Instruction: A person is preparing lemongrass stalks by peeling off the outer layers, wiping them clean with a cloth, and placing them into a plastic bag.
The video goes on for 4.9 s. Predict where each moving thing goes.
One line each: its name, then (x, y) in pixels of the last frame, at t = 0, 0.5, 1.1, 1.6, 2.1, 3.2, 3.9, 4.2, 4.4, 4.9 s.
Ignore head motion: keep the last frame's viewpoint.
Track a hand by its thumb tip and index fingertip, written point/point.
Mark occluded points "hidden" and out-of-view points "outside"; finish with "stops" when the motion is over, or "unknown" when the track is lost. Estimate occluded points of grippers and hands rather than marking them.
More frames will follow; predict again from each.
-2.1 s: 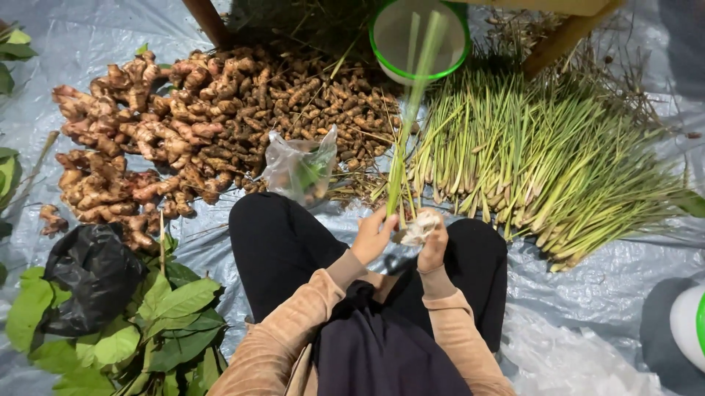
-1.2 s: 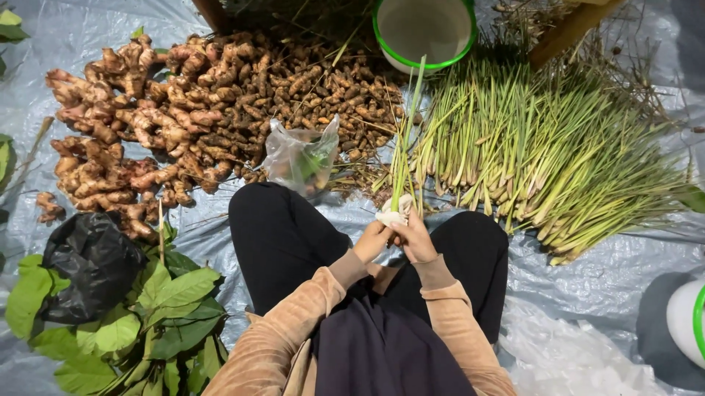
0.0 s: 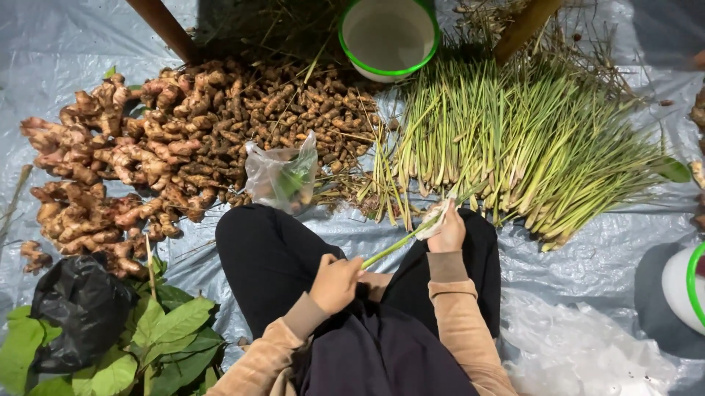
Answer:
green lemongrass stalk: (419, 231) (381, 225) (417, 185) (400, 165) (431, 190) (423, 190) (419, 186) (409, 202) (415, 215) (411, 233)
crumpled white cloth: (434, 219) (488, 205) (395, 220) (397, 217) (396, 224) (389, 225) (388, 222) (391, 226) (409, 222) (434, 217)
left hand: (363, 271)/(357, 275) (320, 263)/(319, 268) (382, 236)/(381, 239) (373, 229)/(379, 230) (376, 238)/(378, 243) (377, 237)/(372, 242) (383, 242)/(373, 237) (379, 244)/(375, 243) (379, 253)/(374, 252) (356, 270)/(352, 266)
right hand: (457, 199)/(444, 203) (509, 198)/(500, 194) (395, 220)/(391, 210) (422, 207)/(397, 192) (397, 214)/(388, 211) (396, 219)/(389, 215) (395, 219)/(389, 219) (395, 221)/(390, 219) (416, 213)/(412, 210) (444, 206)/(440, 203)

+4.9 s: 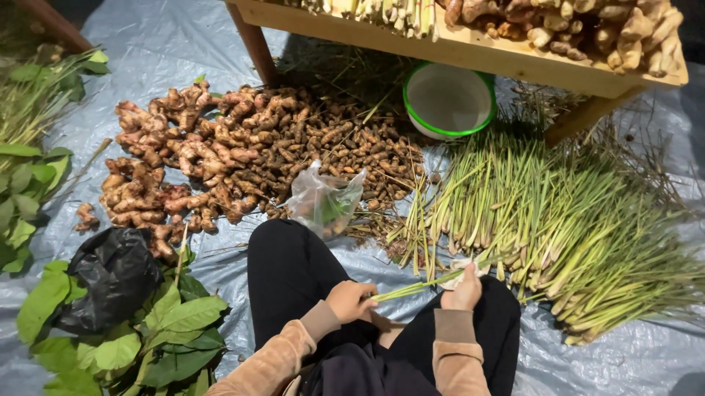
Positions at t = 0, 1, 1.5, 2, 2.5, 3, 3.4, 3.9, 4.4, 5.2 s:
green lemongrass stalk: (437, 282) (317, 61) outside outside hidden hidden hidden hidden hidden hidden
crumpled white cloth: (463, 273) (492, 273) (495, 281) (497, 287) (489, 268) (489, 262) (523, 271) (560, 273) (514, 259) (423, 262)
pale yellow-green lemongrass stalk: hidden hidden hidden hidden hidden hidden hidden hidden (583, 224) (460, 214)
left hand: (377, 302)/(374, 298) (288, 175)/(297, 155) outside outside outside (366, 231)/(378, 208) (372, 265)/(381, 263) (378, 278)/(388, 277) (389, 280)/(397, 278) (397, 273)/(405, 269)
right hand: (475, 264)/(471, 261) (507, 266)/(502, 261) unknown

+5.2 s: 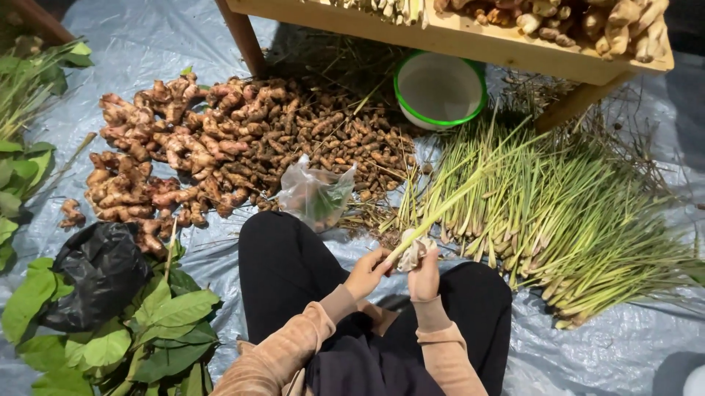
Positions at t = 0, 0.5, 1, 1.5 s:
crumpled white cloth: (414, 250) (408, 242) (428, 247) (452, 242)
pale yellow-green lemongrass stalk: (451, 201) (453, 189) (459, 228) (440, 247)
left hand: (389, 260)/(396, 257) (396, 258)/(402, 253) (393, 275)/(391, 272) (366, 279)/(366, 272)
right hand: (436, 252)/(419, 238) (410, 244)/(404, 236) (427, 245)/(429, 238) (458, 239)/(454, 232)

